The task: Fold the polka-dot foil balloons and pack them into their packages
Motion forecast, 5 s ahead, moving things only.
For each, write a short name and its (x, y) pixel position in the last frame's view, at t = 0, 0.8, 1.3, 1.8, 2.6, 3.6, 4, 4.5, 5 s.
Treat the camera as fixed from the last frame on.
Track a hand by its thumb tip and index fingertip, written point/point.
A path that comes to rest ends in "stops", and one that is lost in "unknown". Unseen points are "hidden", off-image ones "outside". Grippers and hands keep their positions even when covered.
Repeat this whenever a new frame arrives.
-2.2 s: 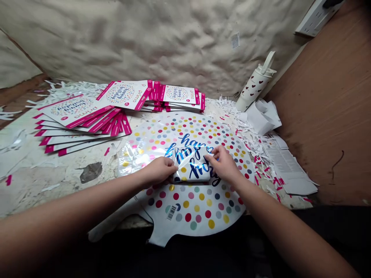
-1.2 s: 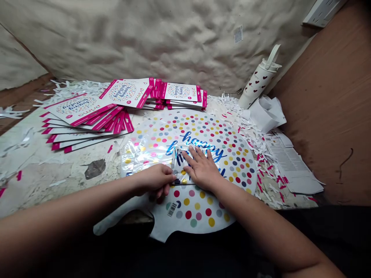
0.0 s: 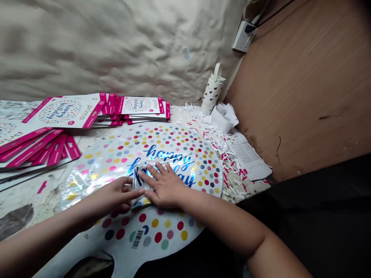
polka-dot foil birthday balloon: (152, 184) (142, 189) (143, 233) (199, 174) (194, 183) (156, 158) (152, 163) hidden hidden
pink and white balloon package: (249, 158) (250, 152) (150, 185) (147, 195) (143, 209) (155, 166) (152, 170) (150, 187) (163, 211)
left hand: (143, 189)/(138, 186) (125, 190)/(136, 182) (118, 225)/(130, 210) unknown
right hand: (141, 193)/(139, 172) (267, 156)/(260, 150) (171, 217)/(162, 186) (201, 173)/(203, 173) (195, 175)/(195, 174) (175, 169)/(176, 154) (163, 186)/(170, 156) (178, 160)/(180, 155) (155, 194)/(151, 197)

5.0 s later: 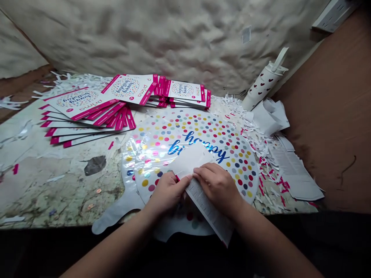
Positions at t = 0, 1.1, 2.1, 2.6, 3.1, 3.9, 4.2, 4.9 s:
pink and white balloon package: (203, 193) (204, 165) (194, 169) (187, 166) (197, 163) (133, 128) (74, 104) (74, 101)
left hand: (194, 177)/(188, 190) (196, 176)/(195, 178) (177, 185)/(179, 182) (181, 182)/(180, 181) (181, 183)/(179, 195) (84, 147)/(91, 127) (64, 108)/(79, 109) (186, 206)/(181, 207)
right hand: (198, 175)/(193, 177) (217, 187)/(213, 162) (203, 202)/(190, 187) (193, 199)/(186, 190) (192, 194)/(183, 186) (214, 164)/(205, 143) (205, 206)/(198, 190) (210, 226)/(208, 211)

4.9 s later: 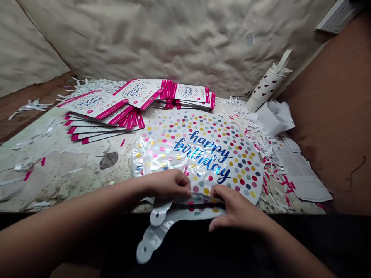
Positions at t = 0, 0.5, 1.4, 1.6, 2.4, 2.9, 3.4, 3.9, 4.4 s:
polka-dot foil birthday balloon: (202, 156) (201, 157) (193, 159) (194, 157) (199, 154) (197, 155) (197, 154) (196, 153) (198, 142)
left hand: (191, 199)/(186, 200) (182, 184)/(183, 183) (154, 195)/(159, 198) (144, 179)/(155, 175) (158, 187)/(173, 182) (154, 188)/(178, 183) (160, 195)/(181, 192) (160, 192)/(176, 189) (154, 137)/(151, 145)
right hand: (214, 219)/(212, 205) (195, 189)/(201, 189) (228, 158)/(227, 163) (226, 167)/(225, 170) (248, 200)/(231, 192) (263, 182)/(248, 176) (232, 166)/(230, 156) (252, 182)/(241, 164) (246, 140)/(246, 148)

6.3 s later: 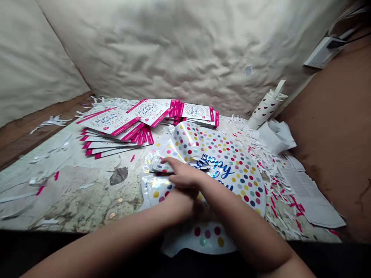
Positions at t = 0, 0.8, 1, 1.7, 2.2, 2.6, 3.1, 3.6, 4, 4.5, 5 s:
polka-dot foil birthday balloon: (200, 161) (245, 116) (214, 145) (194, 187) (199, 181) (215, 175) (215, 176) (207, 183) (205, 188) (203, 195) (201, 196)
left hand: (191, 184)/(188, 184) (169, 185)/(166, 166) (160, 165)/(160, 164) (179, 170)/(182, 168) (169, 156)/(173, 146) (222, 189)/(223, 182) (235, 200)/(237, 183) (197, 212)/(200, 211) (202, 193)/(205, 191) (212, 188)/(217, 171) (216, 182)/(220, 169)
right hand: (172, 179)/(160, 164) (257, 128)/(252, 128) (234, 175)/(223, 165) (219, 207)/(208, 202) (215, 200)/(213, 210) (259, 144)/(256, 145) (258, 144)/(256, 145) (223, 207)/(211, 200) (218, 219)/(209, 214) (238, 185)/(232, 172) (235, 210)/(217, 202)

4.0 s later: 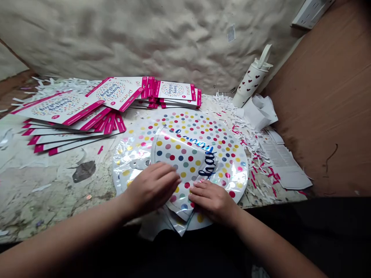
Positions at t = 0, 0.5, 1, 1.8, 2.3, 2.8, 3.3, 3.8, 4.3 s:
polka-dot foil birthday balloon: (183, 174) (184, 180) (182, 181) (186, 184) (183, 172) (180, 167) (178, 173) (193, 191) (193, 163)
left hand: (178, 179)/(182, 177) (193, 172)/(199, 154) (197, 165)/(202, 152) (211, 174)/(210, 156) (154, 158)/(159, 149) (185, 202)/(189, 180) (169, 185)/(179, 170) (174, 196)/(188, 189) (186, 162)/(178, 170)
right hand: (197, 202)/(189, 198) (219, 165)/(213, 153) (216, 190)/(198, 185) (210, 209)/(203, 208) (216, 167)/(212, 176) (203, 173)/(205, 159) (203, 201)/(196, 190) (207, 199)/(195, 196) (201, 154)/(201, 150)

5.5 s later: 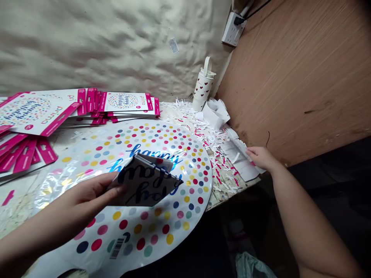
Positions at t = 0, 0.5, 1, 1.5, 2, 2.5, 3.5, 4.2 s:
polka-dot foil birthday balloon: (145, 181) (137, 248) (183, 171) (184, 171) (181, 174) (179, 180) (175, 179) (132, 163)
pink and white balloon package: (242, 157) (130, 190) (128, 206) (121, 222) (117, 221) (117, 222) (118, 226) (87, 178)
left hand: (131, 185)/(139, 187) (104, 238)/(113, 240) (112, 232)/(116, 207) (156, 196)/(159, 192) (157, 194)/(158, 191) (160, 196)/(160, 196) (156, 194)/(158, 196) (113, 187)/(85, 147)
right hand: (246, 154)/(242, 152) (153, 208)/(144, 199) (185, 175)/(185, 171) (188, 174)/(189, 171) (183, 179)/(185, 175) (181, 184)/(181, 179) (169, 173)/(176, 169) (159, 173)/(159, 158)

